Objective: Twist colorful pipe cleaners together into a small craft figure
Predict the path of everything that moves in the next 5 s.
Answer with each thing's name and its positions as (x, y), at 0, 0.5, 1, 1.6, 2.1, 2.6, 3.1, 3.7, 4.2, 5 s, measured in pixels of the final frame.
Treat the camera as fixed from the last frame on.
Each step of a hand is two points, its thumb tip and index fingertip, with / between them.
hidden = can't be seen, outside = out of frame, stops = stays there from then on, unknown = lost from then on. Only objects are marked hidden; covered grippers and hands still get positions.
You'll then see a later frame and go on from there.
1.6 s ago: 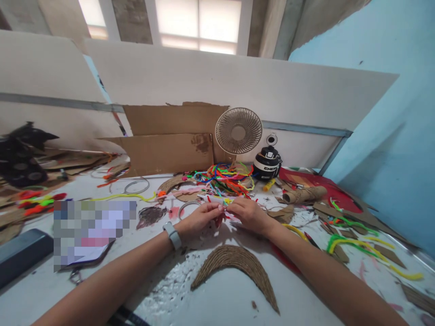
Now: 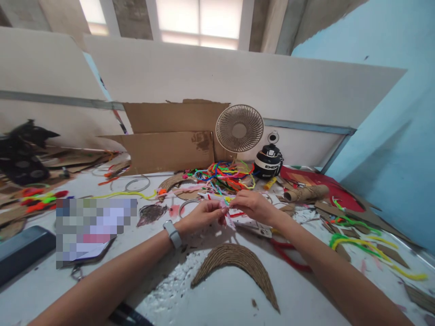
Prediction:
light pink pipe cleaner: (226, 213) (227, 214) (228, 217) (227, 212) (224, 203) (225, 205) (223, 201) (229, 216) (227, 211) (222, 211)
left hand: (228, 210)/(224, 220) (229, 218)/(225, 222) (230, 221)/(226, 229) (227, 212)/(224, 222) (221, 199)/(223, 207) (225, 202)/(217, 215) (217, 191)/(214, 204) (227, 207)/(220, 219) (225, 203)/(218, 215) (220, 206)/(216, 214)
right hand: (233, 205)/(230, 207) (236, 210)/(232, 214) (236, 214)/(235, 218) (236, 210)/(236, 213) (235, 209)/(233, 209) (236, 212)/(235, 214) (239, 217)/(241, 225) (229, 200)/(239, 214) (227, 209)/(231, 218) (224, 217)/(225, 220)

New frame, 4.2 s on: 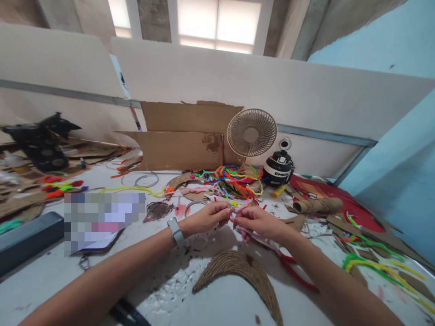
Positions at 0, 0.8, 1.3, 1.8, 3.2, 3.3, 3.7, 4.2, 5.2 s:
light pink pipe cleaner: (234, 217) (230, 217) (231, 242) (235, 213) (236, 215) (235, 215) (235, 216) (235, 218) (235, 213)
left hand: (233, 209)/(224, 220) (228, 211)/(223, 219) (229, 241)/(216, 246) (229, 210)/(233, 215) (230, 214)/(234, 219) (231, 215)/(234, 219) (231, 215)/(232, 221) (232, 218)/(233, 222) (231, 212)/(233, 220)
right hand: (235, 215)/(237, 225) (232, 223)/(231, 226) (234, 233)/(234, 235) (245, 210)/(246, 213) (246, 210)/(245, 212) (246, 210)/(243, 212) (245, 211)/(242, 214) (244, 215)/(238, 217) (241, 210)/(241, 212)

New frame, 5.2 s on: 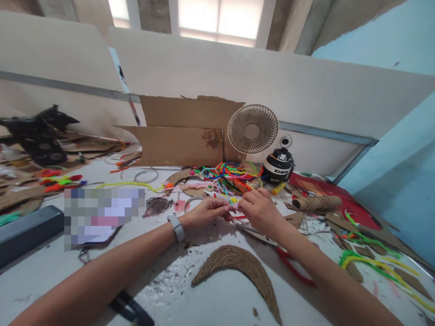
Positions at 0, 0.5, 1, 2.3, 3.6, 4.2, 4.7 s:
light pink pipe cleaner: (235, 209) (232, 206) (241, 198) (241, 197) (237, 210) stops
left hand: (231, 208)/(232, 216) (231, 202)/(231, 210) (234, 210)/(233, 219) (237, 211)/(236, 216) (231, 199)/(230, 204) (222, 194)/(226, 200) (228, 200)/(231, 203)
right hand: (241, 206)/(241, 208) (236, 208)/(238, 214) (237, 200)/(237, 204) (236, 202)/(235, 204) (233, 210)/(228, 213) (234, 210)/(230, 212) (235, 209)/(232, 209)

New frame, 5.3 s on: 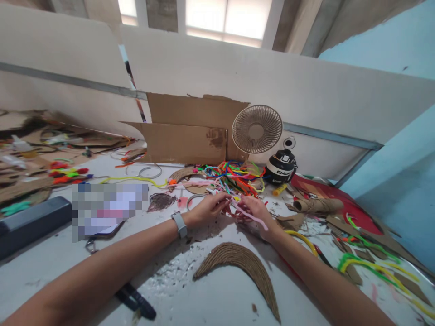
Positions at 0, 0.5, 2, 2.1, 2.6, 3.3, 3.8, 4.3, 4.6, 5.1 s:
light pink pipe cleaner: (241, 210) (234, 206) (231, 207) (231, 208) (231, 199) (226, 192) (229, 191) (239, 201) (239, 206) (238, 211)
left hand: (230, 202)/(234, 201) (231, 203)/(233, 204) (233, 202)/(227, 212) (233, 202)/(226, 212) (230, 194)/(223, 205) (222, 185)/(216, 193) (228, 187)/(226, 198) (238, 203)/(238, 210) (238, 206)/(237, 212) (236, 203)/(231, 217)
right hand: (242, 194)/(242, 201) (234, 205)/(234, 210) (230, 208)/(232, 215) (230, 208)/(231, 214) (233, 207)/(236, 214) (245, 202)/(247, 209) (256, 199)/(256, 198) (246, 206)/(246, 213) (245, 208)/(245, 217) (242, 213)/(241, 220)

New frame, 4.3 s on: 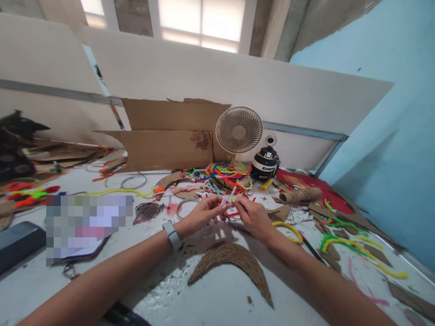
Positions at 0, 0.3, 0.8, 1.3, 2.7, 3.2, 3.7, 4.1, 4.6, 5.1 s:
light pink pipe cleaner: (228, 200) (228, 205) (227, 210) (230, 210) (229, 206) (226, 214) (227, 215) (227, 217) (226, 214) (227, 213)
left hand: (226, 202)/(227, 208) (226, 205)/(227, 211) (224, 202)/(221, 216) (228, 209)/(220, 221) (225, 203)/(225, 208) (223, 200)/(223, 212) (229, 210)/(223, 221) (228, 210)/(222, 219) (228, 209)/(223, 220) (226, 207)/(224, 212)
right hand: (235, 204)/(235, 210) (234, 206)/(235, 214) (231, 211)/(231, 218) (229, 211)/(230, 219) (231, 214)/(228, 214) (226, 219)/(226, 224) (224, 225)/(227, 230) (226, 224)/(228, 231) (225, 220)/(227, 228) (229, 217)/(228, 226)

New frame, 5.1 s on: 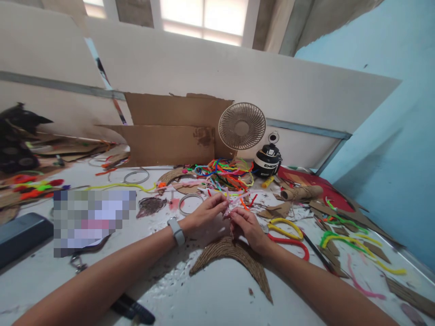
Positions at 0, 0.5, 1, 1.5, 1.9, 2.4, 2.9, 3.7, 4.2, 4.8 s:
right hand: (231, 212)/(230, 221) (231, 217)/(230, 223) (230, 217)/(229, 221) (233, 214)/(230, 220) (240, 204)/(235, 217) (247, 199)/(238, 209) (245, 200)/(237, 210) (244, 201)/(236, 212) stops

